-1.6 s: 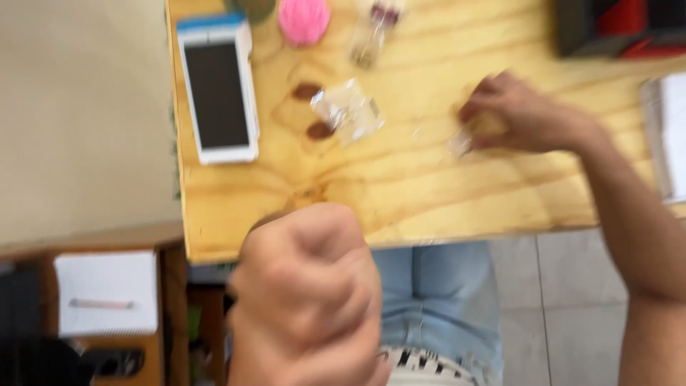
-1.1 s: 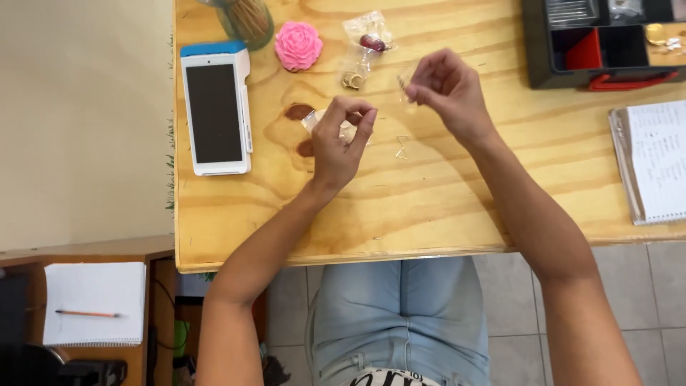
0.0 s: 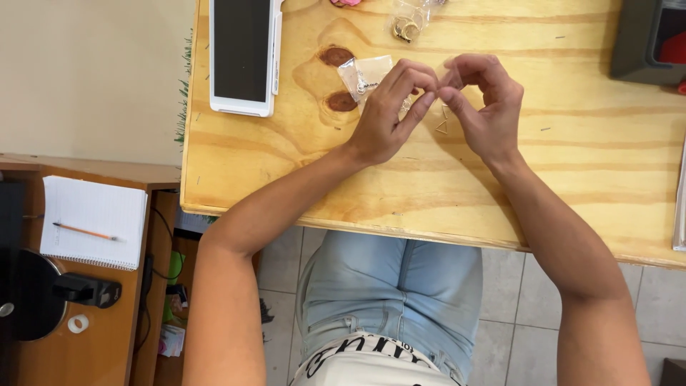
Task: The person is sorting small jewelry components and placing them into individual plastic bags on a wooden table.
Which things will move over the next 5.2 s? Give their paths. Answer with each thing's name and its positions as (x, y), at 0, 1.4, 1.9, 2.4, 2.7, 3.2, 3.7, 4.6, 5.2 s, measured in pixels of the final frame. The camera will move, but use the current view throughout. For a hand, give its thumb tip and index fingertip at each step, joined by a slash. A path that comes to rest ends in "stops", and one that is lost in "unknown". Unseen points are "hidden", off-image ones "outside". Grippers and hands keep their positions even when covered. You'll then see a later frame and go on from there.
clear plastic bag with black lettering: (441, 86) (430, 96) (430, 103) (439, 98) (433, 100) (430, 83) (433, 79) (415, 96) (439, 95)
small gold triangle earring: (444, 110) hidden hidden hidden hidden hidden hidden (450, 108) (445, 83)
left hand: (432, 94)/(432, 95) (444, 110)/(428, 88) (423, 72)/(403, 42) (431, 80)/(429, 71) (429, 79)/(424, 76) (421, 72)/(422, 79) (418, 79)/(422, 77) (430, 94)/(429, 80) (431, 96)/(438, 93)
right hand: (437, 90)/(448, 72) (436, 80)/(441, 72) (435, 81)/(437, 77) (437, 80)/(442, 82) (431, 82)/(439, 82) (427, 88)/(440, 81) (434, 81)/(451, 88) (445, 121)/(454, 102) (448, 74)/(464, 82)

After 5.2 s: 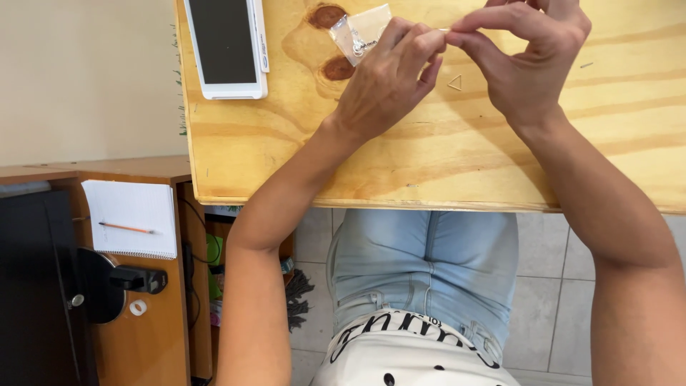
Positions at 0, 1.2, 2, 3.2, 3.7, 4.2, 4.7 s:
clear plastic bag with black lettering: (438, 45) (422, 51) (440, 49) (432, 23) (436, 23) (436, 20) (435, 28)
left hand: (431, 48)/(435, 44) (426, 50)/(418, 56) (419, 50)/(430, 38) (415, 27)/(413, 6) (422, 34)/(426, 11) (418, 29)/(423, 14) (424, 28)/(426, 21)
right hand: (446, 17)/(467, 24) (471, 12)/(482, 24) (473, 0)/(455, 15) (446, 21)/outside (443, 25)/outside (450, 18)/outside (447, 17)/(440, 19)

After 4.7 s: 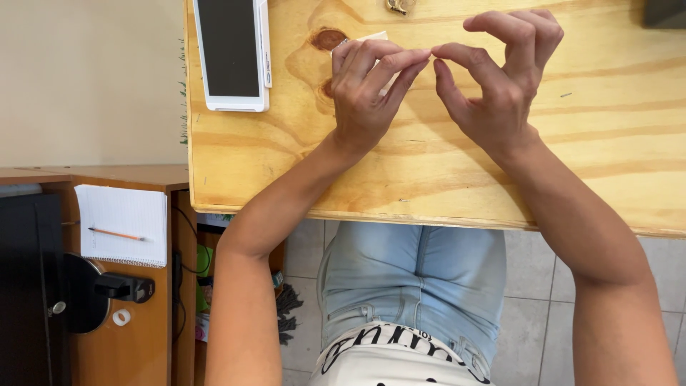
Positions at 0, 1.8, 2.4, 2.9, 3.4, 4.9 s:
clear plastic bag with black lettering: (431, 56) outside stops
clear plastic bag with round sticker: hidden (395, 76) (392, 75) (421, 76) (425, 62) (419, 91)
left hand: (421, 56)/(423, 50) (387, 28)/(392, 14) (392, 114)/(378, 72) (417, 60)/(438, 54) (418, 60)/(432, 40) (410, 79)/(408, 84)

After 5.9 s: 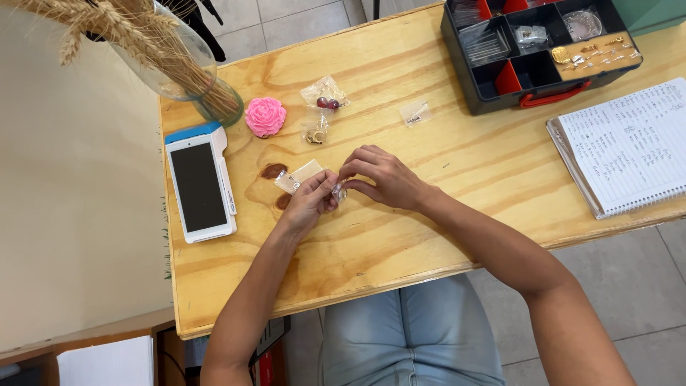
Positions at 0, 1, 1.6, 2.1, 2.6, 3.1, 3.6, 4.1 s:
clear plastic bag with round sticker: (338, 191) (327, 175) (338, 174) (355, 173) (362, 161) (365, 151) (374, 147) (374, 144)
left hand: (335, 175)/(337, 186) (303, 166)/(307, 166) (352, 183)/(325, 161) (343, 173)/(336, 161) (344, 173)/(340, 165) (339, 170)/(342, 167) (350, 188)/(344, 178) (354, 185)/(350, 176)
right hand: (342, 182)/(342, 178) (347, 166)/(344, 162) (348, 169)/(343, 159) (356, 170)/(353, 162) (362, 157)/(363, 150) (366, 140)/(362, 145) (360, 155)/(367, 146) (370, 161)/(369, 131)

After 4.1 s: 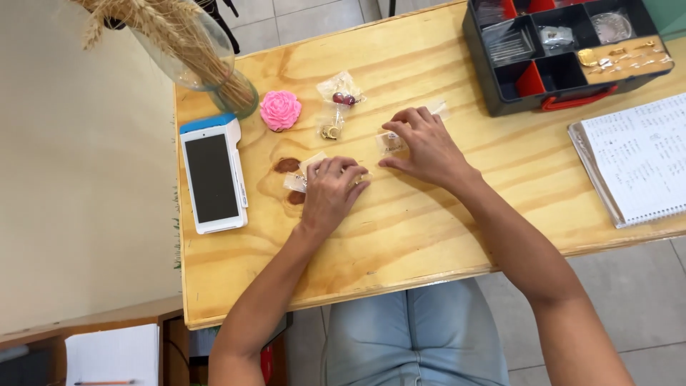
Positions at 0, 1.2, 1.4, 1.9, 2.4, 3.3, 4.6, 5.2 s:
thin hoop earring: hidden (340, 155) (330, 153) (343, 163) (349, 165) (355, 170) (359, 170) (359, 166)
thin hoop earring: hidden (352, 187) (356, 188) (360, 157) (360, 161) stops
left hand: (368, 182)/(365, 173) (349, 164)/(339, 157) (338, 158)/(330, 152) (351, 170)/(328, 158) (354, 171)/(337, 159) (358, 175)/(350, 168) (368, 180)/(363, 165) (366, 176)/(368, 164)
right hand: (385, 159)/(385, 128) (361, 174)/(359, 173) (359, 187)/(357, 183) (365, 165)/(365, 160) (358, 170)/(357, 163) (363, 169)/(367, 165) (361, 169)/(365, 164) (362, 168)/(364, 161)

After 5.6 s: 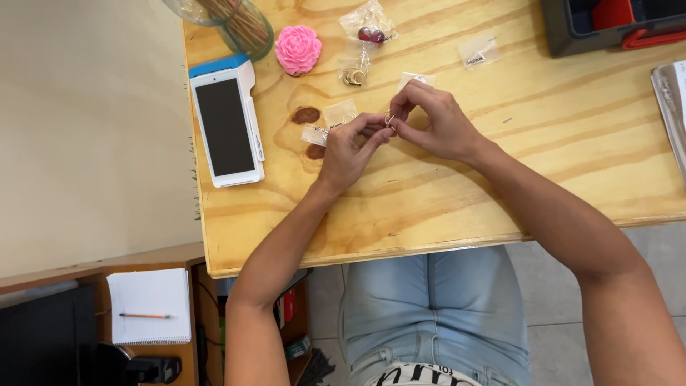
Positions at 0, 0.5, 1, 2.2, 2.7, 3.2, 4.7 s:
clear plastic bag with round sticker: (415, 81) (415, 81) (415, 81) (426, 73) (389, 130) (387, 134) (380, 128)
thin hoop earring: (391, 118) (391, 121) (386, 116) (390, 137) hidden hidden hidden
left hand: (390, 132)/(391, 123) (392, 133)/(385, 128) (386, 124)/(381, 118) (390, 125)/(385, 103) (381, 120)/(383, 102) (375, 122)/(377, 114) (371, 113)/(356, 102)
right hand: (389, 122)/(391, 114) (387, 120)/(385, 115) (386, 114)/(383, 111) (420, 82)/(423, 76) (395, 114)/(398, 127) (394, 119)/(391, 128) (384, 128)/(374, 108)

